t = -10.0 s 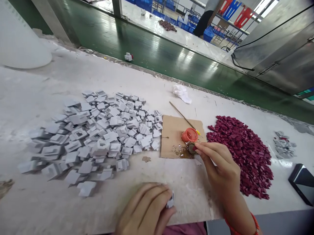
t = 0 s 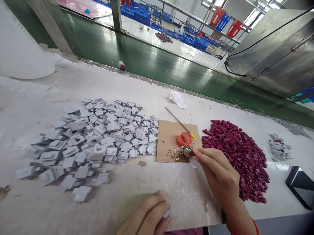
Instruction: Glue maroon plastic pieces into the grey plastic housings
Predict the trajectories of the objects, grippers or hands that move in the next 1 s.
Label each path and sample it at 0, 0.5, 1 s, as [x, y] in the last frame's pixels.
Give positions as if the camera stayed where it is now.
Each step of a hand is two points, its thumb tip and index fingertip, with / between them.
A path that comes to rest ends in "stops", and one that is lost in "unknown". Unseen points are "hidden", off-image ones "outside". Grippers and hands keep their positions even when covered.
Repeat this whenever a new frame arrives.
maroon plastic piece: [192, 153] [189, 153] [195, 165]
right hand: [198, 156]/[192, 152] [196, 157]/[189, 152] [198, 171]/[196, 165]

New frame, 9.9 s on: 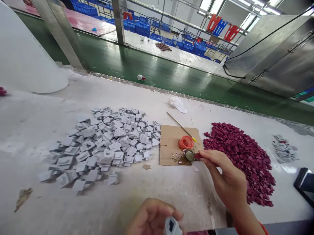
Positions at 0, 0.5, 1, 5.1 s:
grey plastic housing: [112, 179] [112, 179] [112, 179] [169, 209]
maroon plastic piece: [198, 156] [191, 156] [184, 201] hidden
right hand: [206, 161]/[200, 155] [200, 159]/[189, 156] [192, 205]/[188, 204] [193, 202]/[187, 198]

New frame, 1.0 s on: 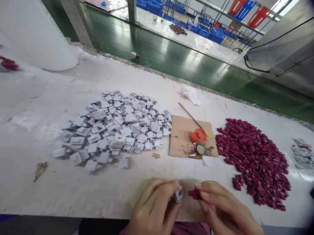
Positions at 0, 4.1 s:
grey plastic housing: [123, 163] [178, 199]

